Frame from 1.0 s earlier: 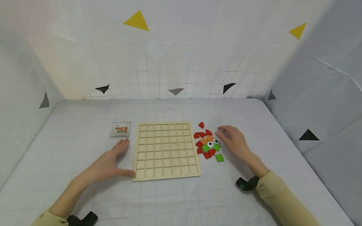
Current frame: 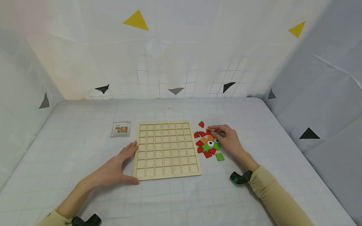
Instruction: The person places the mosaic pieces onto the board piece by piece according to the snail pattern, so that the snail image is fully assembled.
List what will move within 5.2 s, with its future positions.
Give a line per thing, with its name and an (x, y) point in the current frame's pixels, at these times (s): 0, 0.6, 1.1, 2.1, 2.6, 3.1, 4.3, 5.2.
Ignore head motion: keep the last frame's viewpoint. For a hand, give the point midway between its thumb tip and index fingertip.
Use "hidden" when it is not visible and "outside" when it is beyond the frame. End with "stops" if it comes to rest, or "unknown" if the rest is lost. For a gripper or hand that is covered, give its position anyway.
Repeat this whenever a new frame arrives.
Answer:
red quarter-circle tile: (208, 132) (210, 132) (211, 131) (214, 131) (216, 130) (220, 131) (181, 135) (181, 137)
right hand: (214, 131) (215, 131) (216, 130) (217, 130) (219, 132) (221, 131) (182, 136) (182, 138)

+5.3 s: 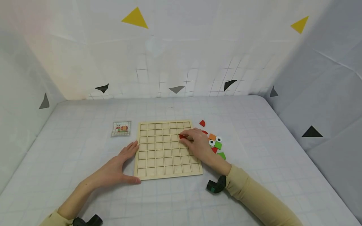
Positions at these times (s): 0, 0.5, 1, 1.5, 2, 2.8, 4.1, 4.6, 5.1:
orange square tile: (212, 137) (212, 137) (212, 137) (212, 137) (212, 137) (214, 135) (214, 134) (199, 137) (180, 138)
right hand: (184, 138) (184, 138) (185, 137) (188, 137) (217, 136) (222, 135) (221, 135) (206, 138) (186, 138)

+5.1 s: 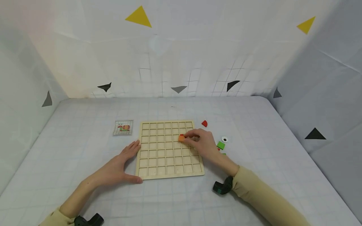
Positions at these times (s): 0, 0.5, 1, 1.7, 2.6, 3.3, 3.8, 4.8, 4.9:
right hand: (187, 139) (183, 138) (183, 138) (182, 138) (185, 135) (206, 133) stops

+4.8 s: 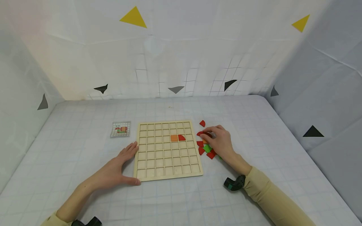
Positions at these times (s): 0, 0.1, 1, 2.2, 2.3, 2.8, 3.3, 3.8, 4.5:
red quarter-circle tile: (200, 134) (200, 134) (200, 132) (166, 139) stops
right hand: (206, 134) (206, 134) (206, 133) (172, 139) (171, 139) (171, 138) (171, 139) (171, 139) (181, 135)

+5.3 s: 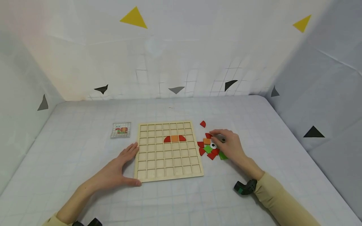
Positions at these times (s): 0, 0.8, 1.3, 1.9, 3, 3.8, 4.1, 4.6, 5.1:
red quarter-circle tile: (208, 136) (209, 136) (210, 136) (210, 135) (207, 135) (185, 142) (185, 143) stops
right hand: (215, 136) (213, 137) (213, 137) (214, 137) (210, 137) (188, 143) stops

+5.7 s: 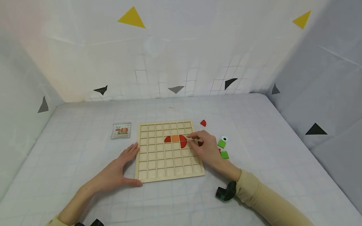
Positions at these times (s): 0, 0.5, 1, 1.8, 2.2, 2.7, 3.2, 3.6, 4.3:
orange square tile: (207, 142) (207, 142) (207, 142) (206, 143) (207, 142) (207, 142) (203, 142) (187, 144) (176, 145)
right hand: (192, 140) (213, 138) (214, 141) (213, 143) (213, 143) (214, 143) (209, 142) (193, 144) (182, 146)

